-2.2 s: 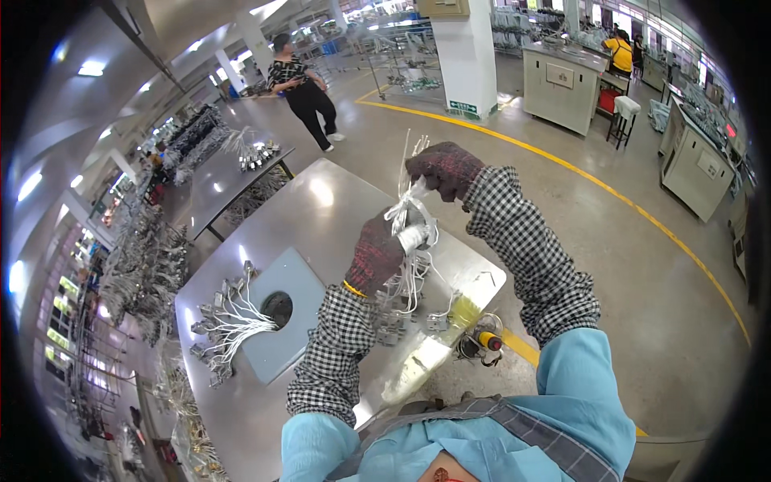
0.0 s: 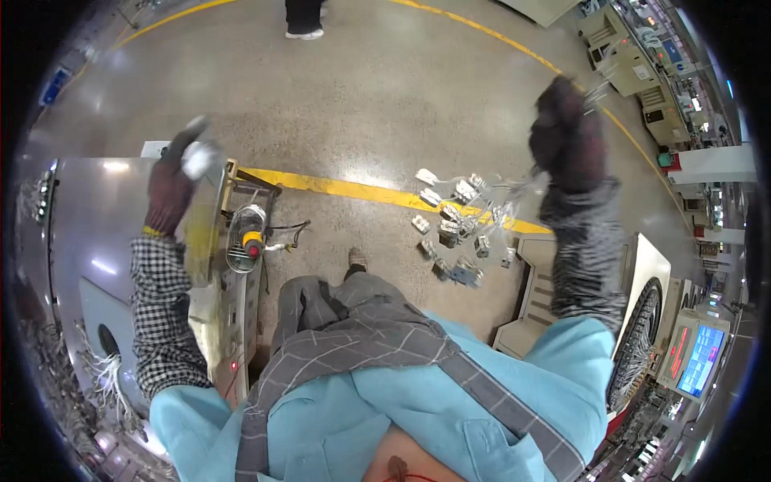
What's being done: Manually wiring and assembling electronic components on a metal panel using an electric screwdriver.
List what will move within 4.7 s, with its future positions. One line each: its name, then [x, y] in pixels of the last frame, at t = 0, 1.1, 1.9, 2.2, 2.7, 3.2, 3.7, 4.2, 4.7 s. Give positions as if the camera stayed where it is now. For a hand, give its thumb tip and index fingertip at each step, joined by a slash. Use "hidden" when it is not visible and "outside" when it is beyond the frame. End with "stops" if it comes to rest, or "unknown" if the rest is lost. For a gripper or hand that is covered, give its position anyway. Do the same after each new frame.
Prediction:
tied bundle of white-wired metal thermostats: [488, 211] [76, 310] [93, 316] [81, 309] [85, 297] [59, 328] [51, 363] [57, 346] [80, 308]

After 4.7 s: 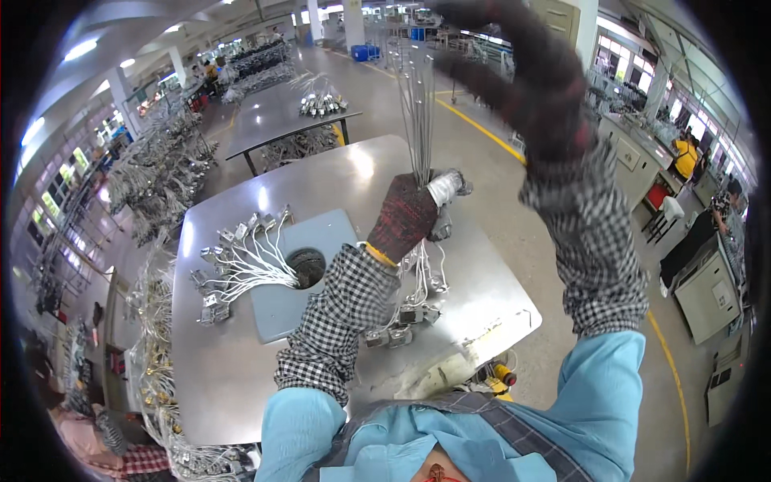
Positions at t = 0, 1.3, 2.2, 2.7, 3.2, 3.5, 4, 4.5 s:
tied bundle of white-wired metal thermostats: [419, 255] [430, 260] [429, 269] [424, 279] [437, 273] [447, 268] [453, 261] [443, 266]
left hand: [453, 176]/[460, 190] [471, 191]/[470, 203] [465, 223]/[465, 222] [459, 237]/[463, 234] [476, 230]/[473, 233] [489, 193]/[481, 210] [488, 219]/[482, 200] [479, 206]/[476, 204]
right hand: [449, 60]/[426, 10] [447, 115]/[428, 94] [460, 103]/[446, 92] [444, 128]/[425, 104] [472, 77]/[469, 62] [520, 1]/[444, 34] [445, 31]/[421, 60] [489, 211]/[492, 194]

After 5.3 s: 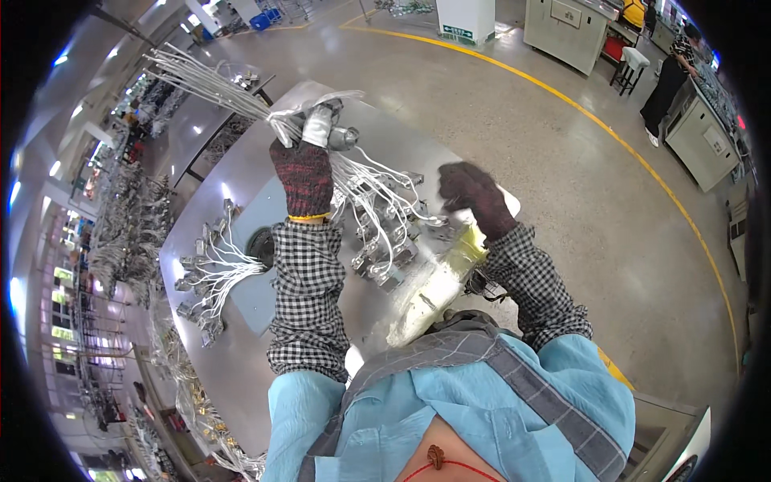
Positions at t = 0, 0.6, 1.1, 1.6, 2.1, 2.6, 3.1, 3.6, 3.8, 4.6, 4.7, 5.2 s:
tied bundle of white-wired metal thermostats: [349, 175] [370, 182] [337, 198] [355, 190] [369, 182] [337, 223] [361, 209] [340, 193] [328, 162] [306, 181] [297, 184] [294, 182]
fanned bundle of white-wired metal thermostats: [217, 271] [217, 271] [217, 271] [217, 271] [217, 271] [217, 271] [217, 271] [217, 271] [219, 279] [233, 317] [245, 330] [245, 330]
left hand: [327, 110]/[326, 102] [362, 117]/[368, 115] [344, 132]/[329, 100] [368, 158]/[359, 148] [377, 151]/[341, 131] [282, 173]/[257, 166] [280, 213]/[228, 166] [244, 248]/[223, 223] [265, 260]/[256, 233] [255, 312]/[226, 301] [207, 376]/[187, 372] [244, 412]/[238, 416]
right hand: [438, 191]/[431, 184] [437, 177]/[421, 167] outside/[144, 83] outside/[221, 19] outside [374, 105]/[359, 118] [343, 152]/[349, 171] [237, 156]/[283, 188] [252, 173]/[289, 177] [281, 249]/[291, 240] [276, 254]/[286, 246] [280, 248]/[282, 240]

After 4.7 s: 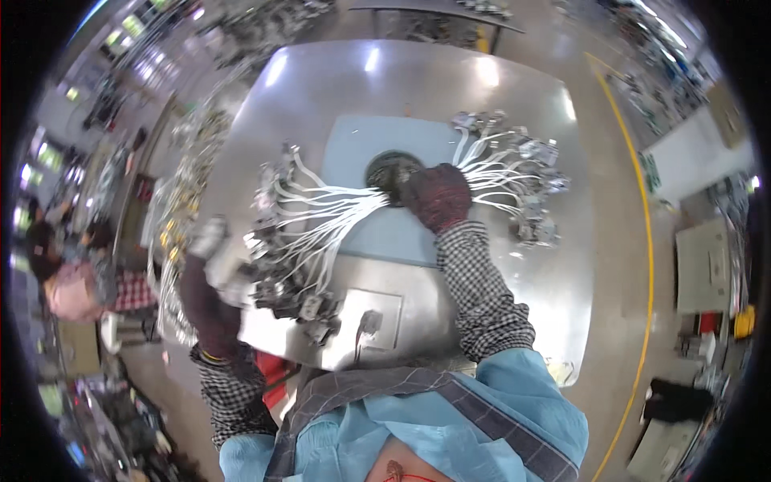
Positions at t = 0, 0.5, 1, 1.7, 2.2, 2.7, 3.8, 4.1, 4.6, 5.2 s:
yellow electric screwdriver: [513, 403] [513, 403] [513, 403] [513, 403] [513, 403] [513, 403] [513, 403] [518, 405] [525, 461] [437, 411]
metal thermostat with white lead: hidden hidden hidden hidden hidden hidden hidden [335, 297] [364, 315] [375, 308]
left hand: [240, 265]/[216, 229] [221, 266]/[211, 261] [220, 267]/[213, 265] [217, 269]/[210, 266] [216, 272]/[208, 267] [232, 267]/[232, 261] [322, 300]/[316, 253] [341, 300]/[349, 256] [372, 324]/[378, 281] [382, 330]/[386, 281]
right hand: [406, 190]/[418, 191] [415, 190]/[423, 185] [414, 188]/[420, 181] [414, 193]/[415, 180] [422, 184]/[423, 173] [457, 225]/[463, 201] [523, 382]/[522, 373] [533, 374]/[543, 363] [576, 430]/[587, 412] [542, 391]/[573, 328]

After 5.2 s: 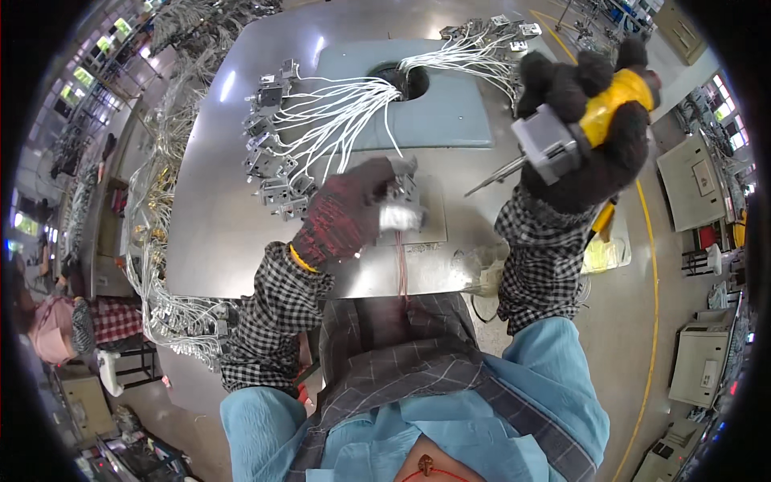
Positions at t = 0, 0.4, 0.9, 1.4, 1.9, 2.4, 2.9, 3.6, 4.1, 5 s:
yellow electric screwdriver: [590, 118] [508, 130] [470, 147] [499, 156] [472, 151] [524, 127] [531, 129] [500, 141] [479, 153] [486, 151]
metal thermostat with white lead: hidden hidden hidden hidden [345, 201] [396, 222] [408, 199] [408, 202] [410, 203] [407, 209]
left hand: [418, 224]/[405, 171] [426, 237]/[408, 179] [416, 232]/[401, 183] [399, 253]/[388, 183] [356, 252]/[372, 222] [421, 259]/[410, 197] [422, 232]/[412, 177] [426, 228]/[399, 185] [427, 232]/[400, 185] [360, 197]/[370, 174]
right hand: [647, 133]/[626, 57] [562, 135]/[585, 61] [468, 160]/[508, 79] [498, 156]/[488, 117] [440, 162]/[532, 79] [558, 108]/[594, 68] [559, 114]/[601, 77] [520, 132]/[585, 71] [477, 158]/[553, 81] [483, 139]/[562, 72]

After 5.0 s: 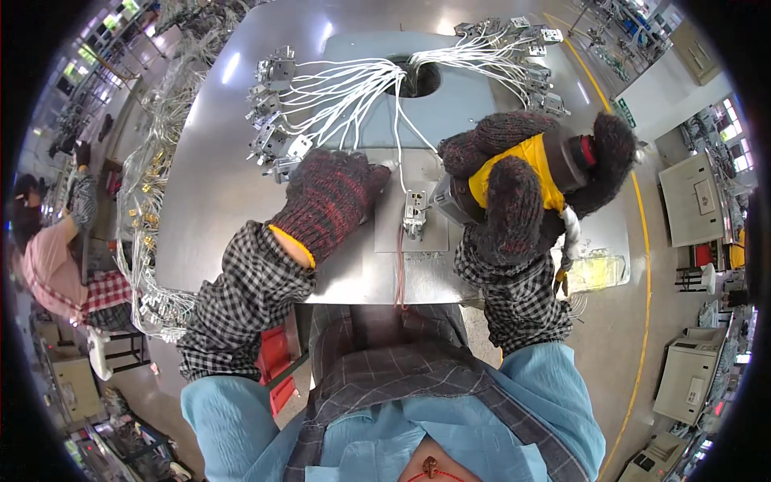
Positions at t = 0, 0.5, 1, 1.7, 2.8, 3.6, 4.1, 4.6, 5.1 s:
yellow electric screwdriver: [516, 175] [516, 177] [581, 164] [538, 167] [592, 158] [566, 147] [539, 171] [522, 176] [537, 161]
metal thermostat with white lead: hidden [351, 163] [424, 194] [427, 199] [459, 207] stops
left hand: [366, 196]/[378, 172] [375, 196]/[360, 153] [428, 219]/[422, 169] [435, 234]/[416, 188] [422, 240]/[407, 184] [430, 235]/[405, 185] [428, 243]/[404, 191] [408, 245]/[402, 181] [401, 264]/[401, 192]
right hand: [513, 160]/[601, 99] [521, 175]/[596, 102] [618, 152]/[665, 130] [549, 165]/[625, 113] [635, 148]/[662, 124] [585, 127]/[641, 84] [544, 163]/[628, 114] [518, 166]/[606, 112] [579, 150]/[629, 106]

